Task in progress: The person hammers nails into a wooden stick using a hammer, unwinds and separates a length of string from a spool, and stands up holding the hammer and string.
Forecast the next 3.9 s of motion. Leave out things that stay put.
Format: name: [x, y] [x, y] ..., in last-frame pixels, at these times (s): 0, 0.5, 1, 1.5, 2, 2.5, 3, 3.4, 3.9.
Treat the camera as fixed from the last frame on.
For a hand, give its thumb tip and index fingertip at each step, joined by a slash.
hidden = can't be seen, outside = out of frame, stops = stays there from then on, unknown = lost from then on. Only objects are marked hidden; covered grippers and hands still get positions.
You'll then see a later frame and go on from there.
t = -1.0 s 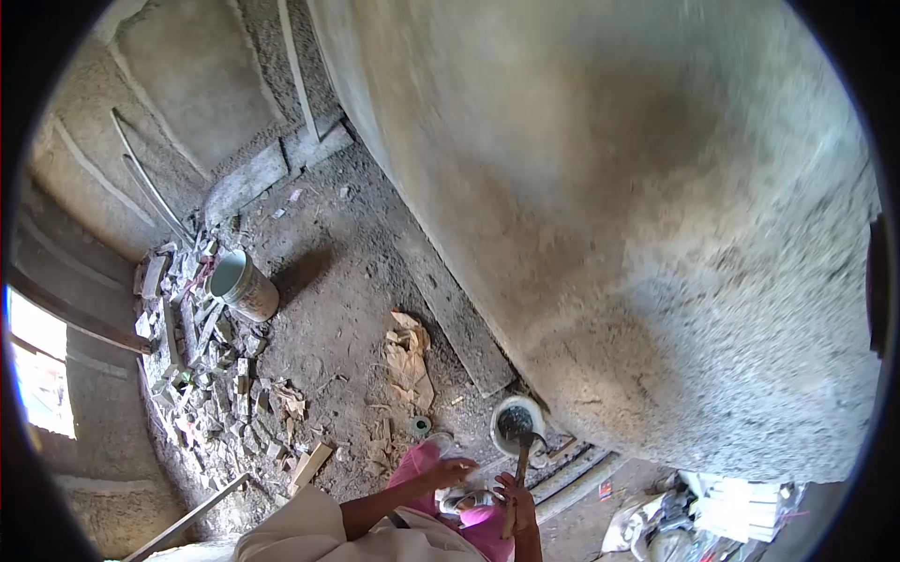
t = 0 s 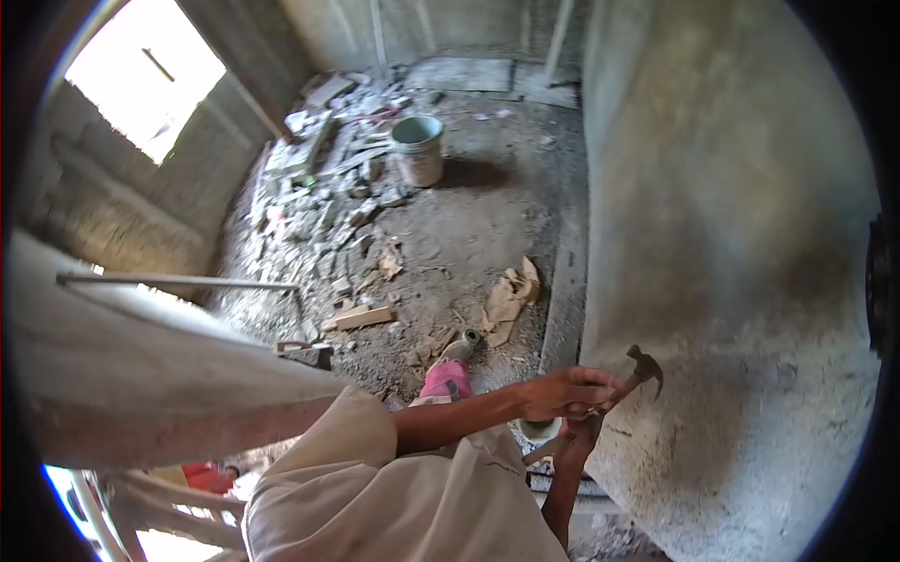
claw hammer with wooden handle: [607, 403] [518, 304] [440, 222] [448, 267] [517, 245] [546, 225] [511, 206] [523, 199] [547, 149]
thin white string: [589, 410] [410, 289] hidden hidden hidden hidden [381, 169] [426, 121] [471, 68]
left hand: [601, 395]/[617, 384] [310, 239]/[321, 228] [219, 316]/[220, 307] [257, 428]/[259, 417] [217, 370]/[219, 359] [195, 181]/[194, 184] [275, 95]/[277, 96] [349, 48]/[352, 50] [430, 16]/[435, 17]
right hand: [578, 419]/[593, 394] [503, 332]/[509, 310] [431, 236]/[432, 220] [443, 284]/[439, 267] [507, 259]/[509, 248] [536, 239]/[542, 232] [500, 212]/[504, 213] [510, 199]/[520, 203] [533, 148]/[545, 156]

